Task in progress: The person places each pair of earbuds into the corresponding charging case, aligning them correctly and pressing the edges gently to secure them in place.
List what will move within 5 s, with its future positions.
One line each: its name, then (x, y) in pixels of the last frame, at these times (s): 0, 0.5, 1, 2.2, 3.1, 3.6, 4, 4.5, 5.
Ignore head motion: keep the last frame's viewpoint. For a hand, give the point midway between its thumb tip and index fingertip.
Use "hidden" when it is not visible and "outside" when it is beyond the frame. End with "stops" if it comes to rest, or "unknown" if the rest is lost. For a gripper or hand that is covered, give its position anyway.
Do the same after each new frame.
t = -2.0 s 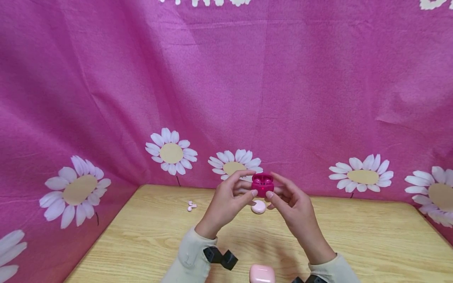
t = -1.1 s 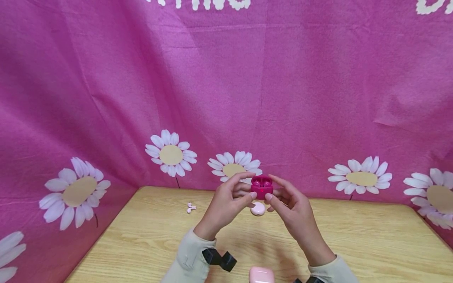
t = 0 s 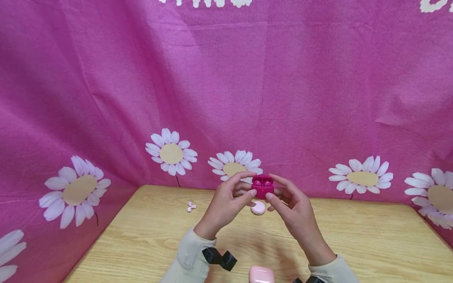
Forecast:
magenta round earbud case: (263, 187) (263, 188) (262, 189) (261, 194) (261, 214) (262, 221) (261, 226) (261, 231) (261, 234)
left hand: (259, 182) (259, 182) (259, 185) (258, 190) (258, 209) (258, 216) (257, 220) (258, 224) (258, 228)
right hand: (269, 184) (269, 184) (269, 186) (266, 191) (266, 207) (266, 215) (265, 219) (266, 224) (266, 227)

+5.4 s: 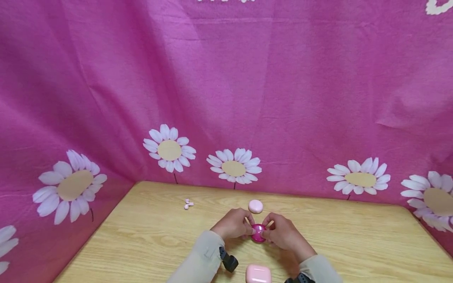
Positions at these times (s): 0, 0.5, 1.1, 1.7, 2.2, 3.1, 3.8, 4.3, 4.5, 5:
left hand: (257, 227) (255, 226) (254, 226) (254, 225) (252, 217) (251, 202) (252, 201) (253, 200) (254, 200) (256, 194)
right hand: (264, 227) (262, 227) (262, 228) (261, 228) (265, 220) (267, 202) (265, 202) (265, 203) (265, 203) (267, 196)

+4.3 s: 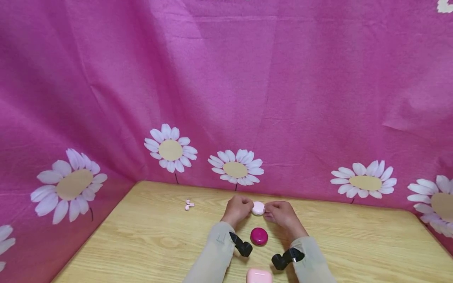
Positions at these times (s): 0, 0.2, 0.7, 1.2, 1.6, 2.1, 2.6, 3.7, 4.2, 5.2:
pale pink round earbud case: (258, 208) (259, 208) (262, 201) (265, 190) (266, 181) (267, 174) (270, 171) stops
left hand: (255, 202) (255, 202) (258, 195) (260, 184) (262, 175) (262, 168) (263, 167) (267, 170) (267, 169) (265, 164)
right hand: (267, 205) (266, 205) (269, 198) (272, 186) (272, 177) (274, 171) (277, 170) (277, 170) (276, 170) (277, 166)

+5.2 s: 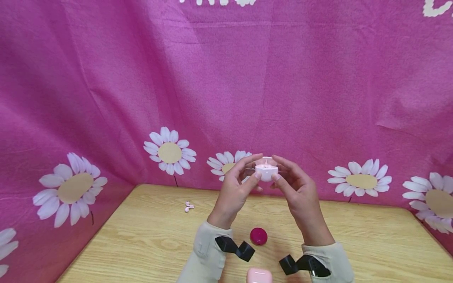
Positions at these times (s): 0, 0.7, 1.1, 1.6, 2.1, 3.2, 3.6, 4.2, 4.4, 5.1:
left hand: (263, 164) (263, 164) (263, 164) (264, 165) (260, 164) (214, 185) (199, 194) (192, 205) stops
right hand: (275, 166) (275, 164) (274, 168) (270, 174) stops

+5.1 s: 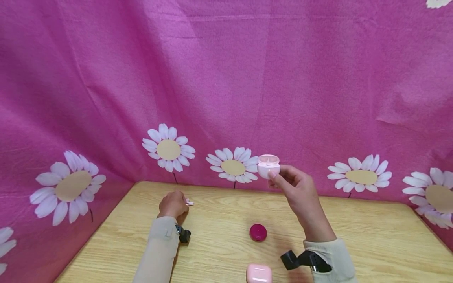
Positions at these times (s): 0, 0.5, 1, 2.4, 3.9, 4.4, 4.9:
pale pink round earbud case: (268, 167) (269, 167) (269, 167) (268, 167) (256, 176) stops
pale pink earbud: hidden (189, 205) (196, 195) (234, 165) (249, 173) (252, 174) (254, 175)
left hand: (190, 205) (191, 205) (197, 196) (234, 163) (247, 169) (250, 172) (251, 173)
right hand: (271, 172) (271, 172) (271, 171) (271, 172) (259, 181) stops

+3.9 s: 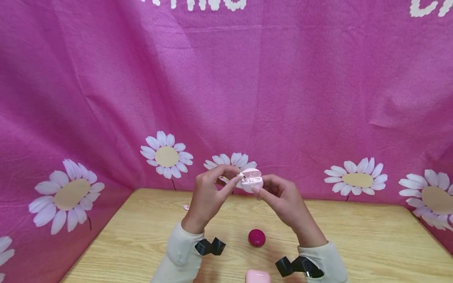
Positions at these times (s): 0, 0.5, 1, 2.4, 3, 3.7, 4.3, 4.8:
left hand: (243, 174) (246, 176) (247, 177) (227, 174) (192, 191) (190, 201) (190, 205) (191, 206)

